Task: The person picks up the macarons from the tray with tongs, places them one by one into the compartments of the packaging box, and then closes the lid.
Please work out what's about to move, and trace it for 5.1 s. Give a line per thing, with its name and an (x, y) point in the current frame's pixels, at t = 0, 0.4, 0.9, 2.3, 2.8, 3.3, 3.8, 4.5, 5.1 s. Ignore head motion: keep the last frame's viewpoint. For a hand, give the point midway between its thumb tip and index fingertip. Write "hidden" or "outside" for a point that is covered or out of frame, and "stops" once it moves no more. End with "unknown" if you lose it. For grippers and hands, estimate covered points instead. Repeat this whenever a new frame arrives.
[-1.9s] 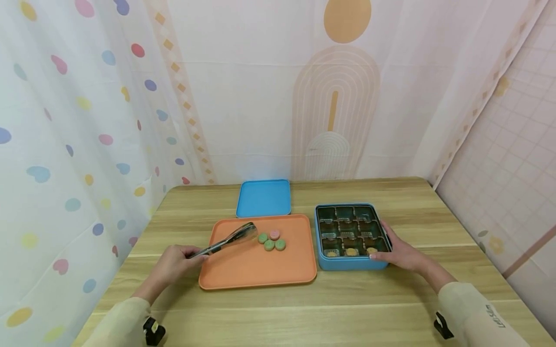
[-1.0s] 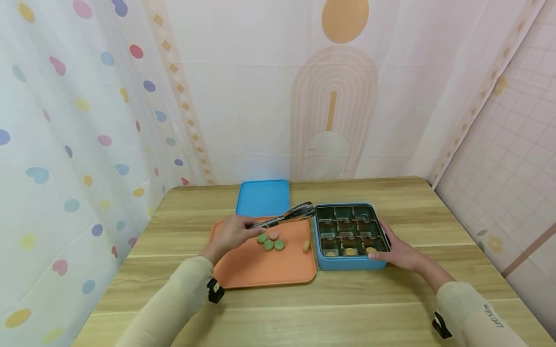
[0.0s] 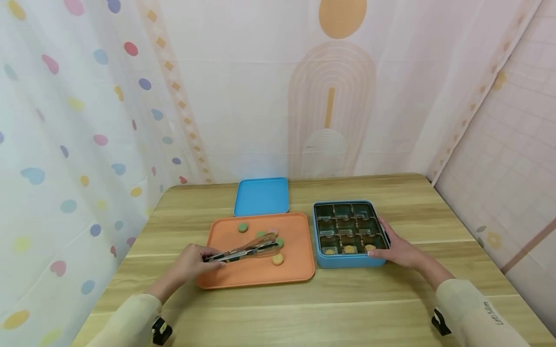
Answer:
metal tongs: (243, 253) (242, 263) (244, 262) (282, 226) (298, 225) (299, 224) (296, 225) (273, 219) (241, 219)
yellow macaron: (277, 258) (277, 258) (277, 257) (316, 222) (330, 223) (327, 234) stops
left hand: (214, 259) (214, 270) (216, 271) (252, 239) (269, 235) (270, 235) (267, 236) (248, 228) (217, 229)

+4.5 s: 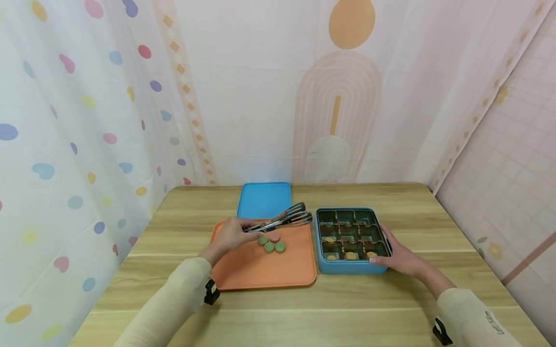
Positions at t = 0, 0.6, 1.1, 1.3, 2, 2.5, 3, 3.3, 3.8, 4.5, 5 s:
metal tongs: (276, 223) (244, 221) (221, 232) (217, 237) (217, 241) (218, 240) (220, 238) (226, 235) (253, 223) (311, 221) (323, 227)
green macaron: (245, 230) (245, 230) (245, 230) (245, 230) (246, 228) (244, 227) (246, 226) (253, 223) (279, 213) (339, 214) (349, 238)
left hand: (252, 230) (220, 231) (197, 242) (194, 245) (194, 250) (193, 253) (195, 251) (201, 246) (227, 236) (282, 233) (292, 237)

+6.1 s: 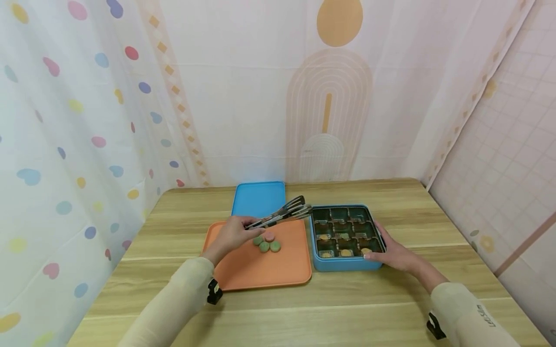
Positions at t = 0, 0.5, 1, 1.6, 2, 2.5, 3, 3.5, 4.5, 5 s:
metal tongs: (277, 217) (251, 221) (229, 234) (223, 243) (222, 245) (222, 246) (221, 246) (222, 245) (226, 242) (239, 233)
green macaron: (258, 240) (258, 240) (258, 240) (258, 240) (258, 240) (259, 239) (258, 236) (258, 236) (253, 230) (265, 222)
left hand: (252, 227) (226, 231) (204, 246) (198, 253) (197, 255) (198, 257) (197, 257) (199, 257) (200, 255) (213, 246)

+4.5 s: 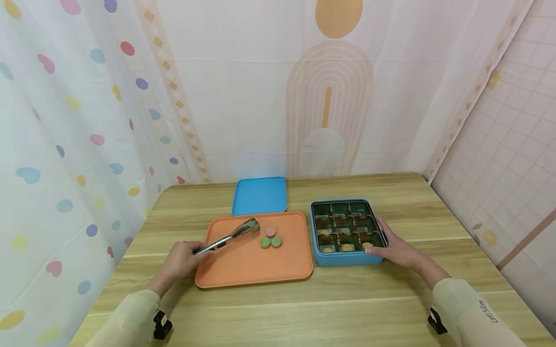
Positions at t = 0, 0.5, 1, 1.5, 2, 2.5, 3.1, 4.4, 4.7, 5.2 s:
metal tongs: (227, 239) (240, 229) (273, 217) (320, 218) (339, 220) (325, 215) (272, 218) (233, 248) stops
green macaron: (254, 227) (266, 218) (299, 208) (348, 210) (365, 216) (363, 230) stops
left hand: (201, 252) (214, 243) (245, 231) (289, 230) (304, 231) (295, 227) (245, 232) (208, 257) stops

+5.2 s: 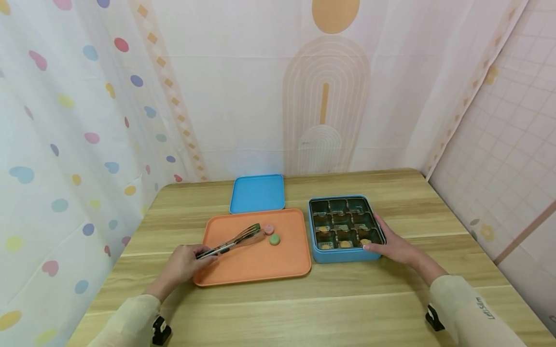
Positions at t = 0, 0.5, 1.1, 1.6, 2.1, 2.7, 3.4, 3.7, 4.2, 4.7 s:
metal tongs: (230, 245) (229, 242) (229, 236) (237, 229) (255, 218) (288, 206) (297, 209) (294, 208) (281, 207) (263, 214)
green macaron: (259, 233) (258, 230) (256, 223) (264, 216) (281, 205) (313, 197) (320, 213) stops
left hand: (205, 256) (203, 255) (202, 250) (211, 243) (229, 232) (261, 218) (271, 220) (266, 220) (254, 220) (237, 227)

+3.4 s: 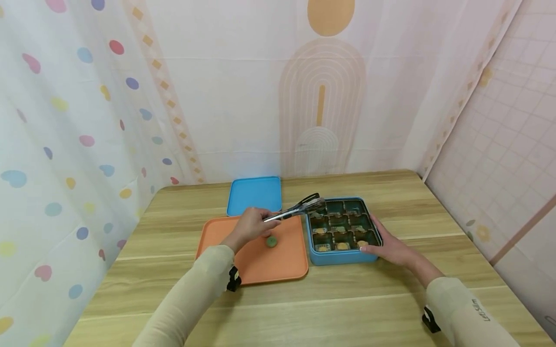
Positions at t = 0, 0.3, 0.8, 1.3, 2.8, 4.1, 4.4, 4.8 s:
metal tongs: (294, 211) (291, 210) (278, 209) (260, 216) (235, 241) (234, 241) (234, 239) (238, 235)
left hand: (268, 222) (264, 222) (251, 223) (234, 229) (209, 251) (208, 252) (208, 251) (212, 246)

